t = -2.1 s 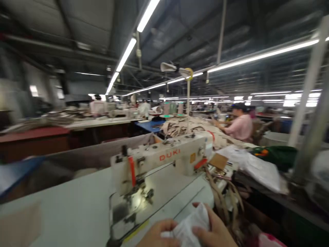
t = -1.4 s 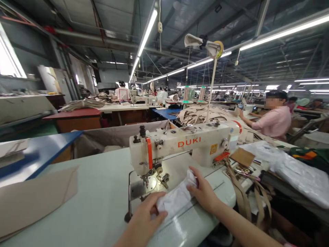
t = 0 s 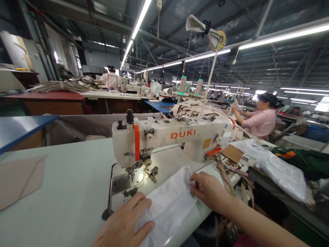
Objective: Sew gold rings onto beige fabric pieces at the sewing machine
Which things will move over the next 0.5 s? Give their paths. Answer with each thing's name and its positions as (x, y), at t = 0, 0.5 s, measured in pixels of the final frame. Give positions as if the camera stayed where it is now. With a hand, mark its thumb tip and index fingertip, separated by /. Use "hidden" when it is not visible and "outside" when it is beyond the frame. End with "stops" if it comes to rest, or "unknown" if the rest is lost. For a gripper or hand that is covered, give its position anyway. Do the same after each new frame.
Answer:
left hand: (150, 223)/(153, 207) (150, 215)/(150, 217)
right hand: (195, 190)/(192, 185) (199, 182)/(197, 185)

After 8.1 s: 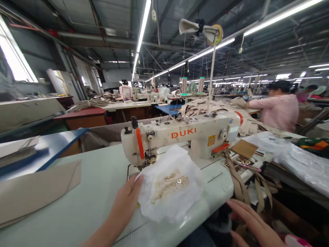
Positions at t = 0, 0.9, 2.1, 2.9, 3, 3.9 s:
white wrapper with gold rings: (170, 185) (178, 165) (184, 163) (183, 166) stops
left hand: (143, 177)/(146, 179) (157, 179)/(159, 166) (184, 183)/(185, 178) (184, 184)/(186, 173) (184, 184)/(185, 174) (186, 186)/(188, 177)

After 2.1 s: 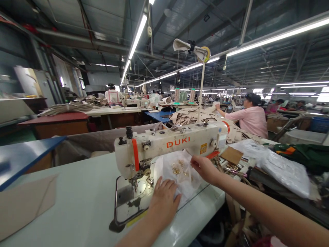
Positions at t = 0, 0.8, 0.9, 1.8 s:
right hand: (193, 165)/(191, 167) (189, 155)/(191, 155) (190, 155)/(192, 154) (190, 157)/(191, 159)

